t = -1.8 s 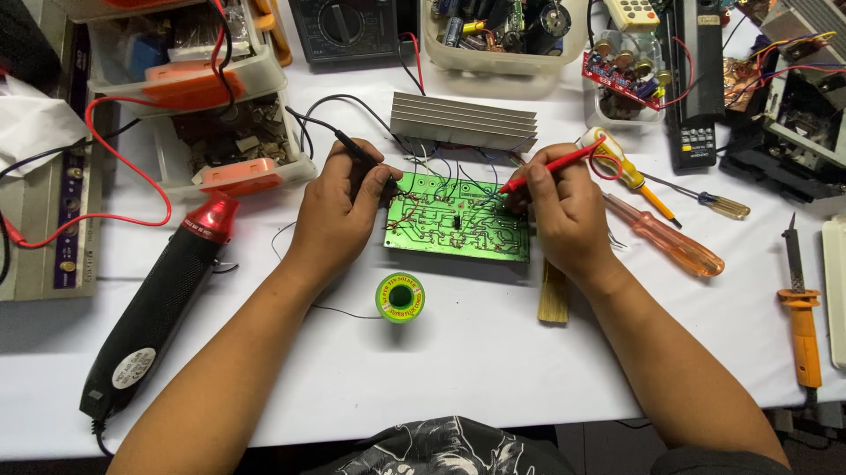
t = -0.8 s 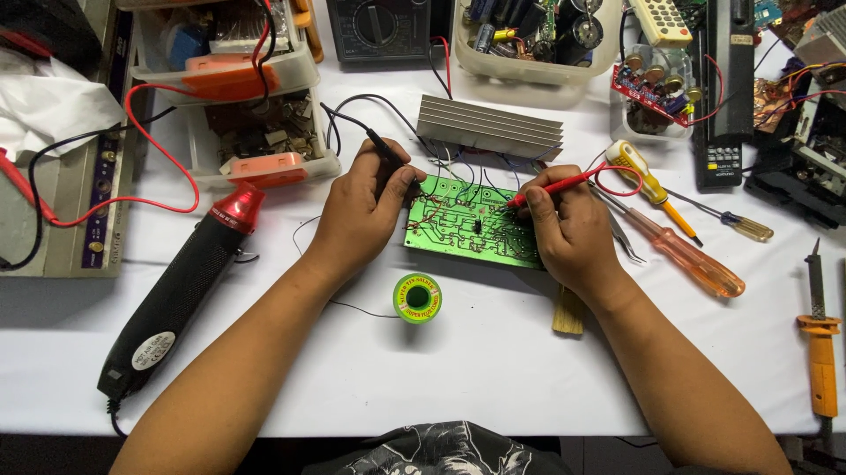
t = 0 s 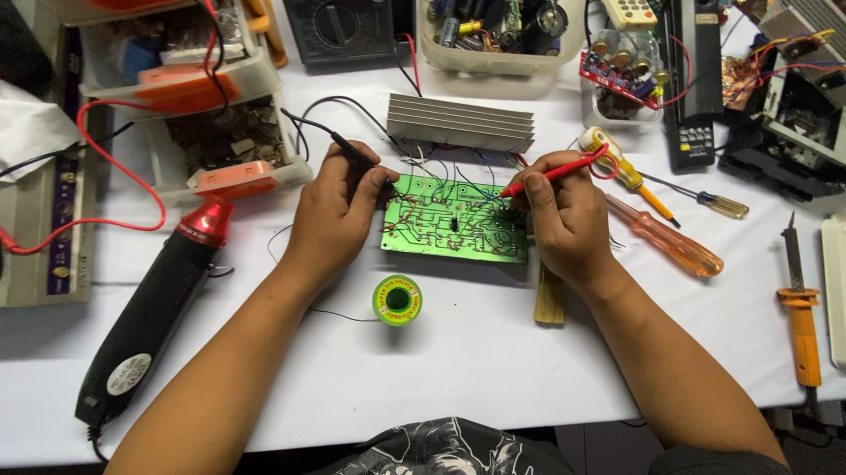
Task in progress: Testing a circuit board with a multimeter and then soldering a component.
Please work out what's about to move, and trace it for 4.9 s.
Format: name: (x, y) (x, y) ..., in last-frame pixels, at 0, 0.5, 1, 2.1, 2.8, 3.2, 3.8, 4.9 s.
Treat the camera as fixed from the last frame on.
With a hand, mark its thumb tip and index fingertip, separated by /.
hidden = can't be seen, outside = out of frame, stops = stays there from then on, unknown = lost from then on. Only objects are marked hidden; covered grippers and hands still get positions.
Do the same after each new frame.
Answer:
red multimeter probe: (550, 174) (548, 176) (540, 180) (532, 180) (554, 168) (550, 171) (542, 174) (543, 173)
right hand: (538, 170)/(532, 179) (533, 172)/(527, 180) (524, 175)/(519, 180) (510, 181)/(509, 186) (538, 168)/(530, 182) (533, 167)/(527, 179) (521, 176)/(524, 183) (517, 182)/(520, 184)

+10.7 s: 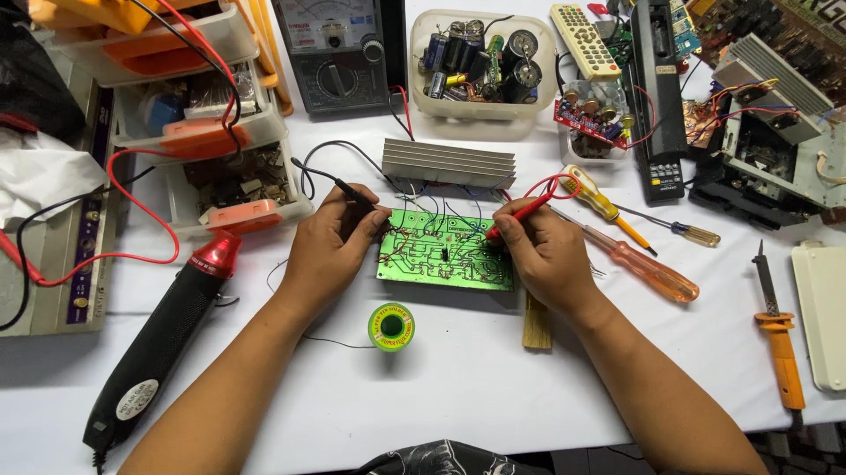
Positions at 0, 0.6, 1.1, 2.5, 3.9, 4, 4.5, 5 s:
right hand: (501, 215)/(495, 219) (493, 220)/(490, 225) stops

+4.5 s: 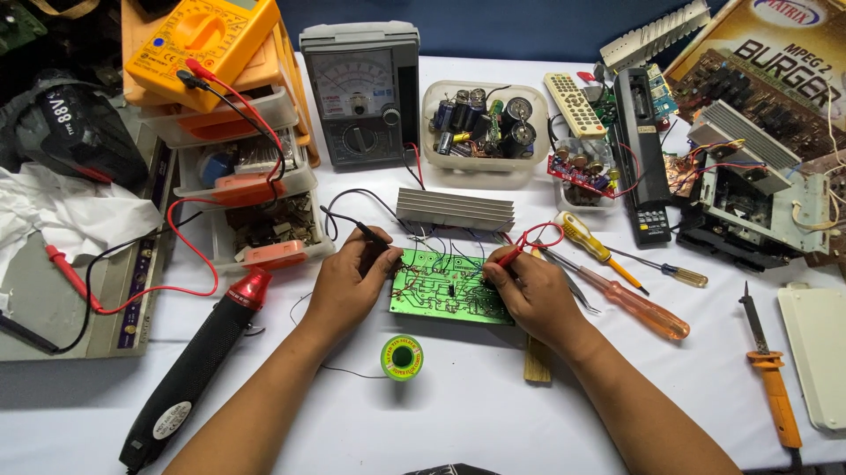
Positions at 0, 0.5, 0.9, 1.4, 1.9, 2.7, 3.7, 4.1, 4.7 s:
red multimeter probe: (508, 257) (507, 261) (503, 258) (460, 233) (467, 239) (458, 242) (454, 244) (457, 242) (461, 241)
right hand: (491, 261)/(487, 264) (490, 262)/(487, 266) (487, 262)/(487, 264) (441, 242)/(437, 239) (449, 251)/(443, 250) (443, 251)/(443, 254) (440, 252)/(444, 254) (442, 252)/(444, 252) (444, 245)/(443, 247)

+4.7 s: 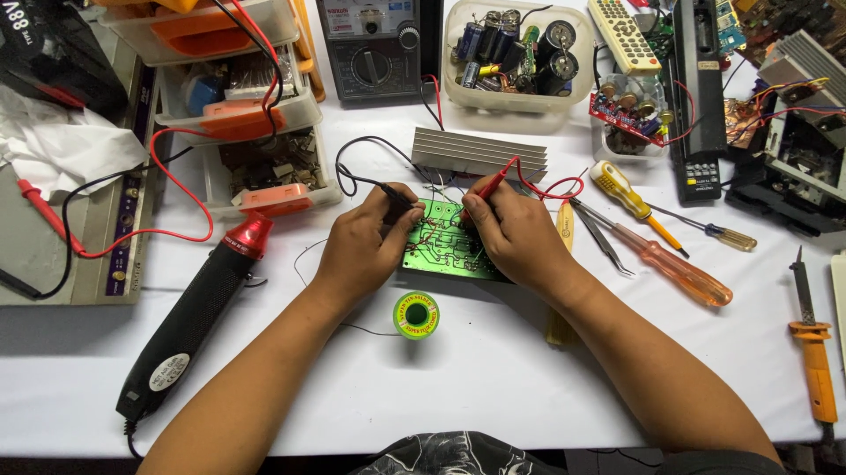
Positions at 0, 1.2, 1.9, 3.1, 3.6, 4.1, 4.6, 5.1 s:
red multimeter probe: (488, 190) (492, 188) (494, 188) (475, 202) (473, 204) (518, 182) (548, 212) (541, 214)
right hand: (468, 193)/(466, 197) (478, 189)/(471, 195) (479, 190)/(471, 196) (458, 205)/(451, 210) (457, 210)/(450, 214) (492, 187)/(482, 200) (526, 213)/(514, 225) (523, 214)/(514, 221)

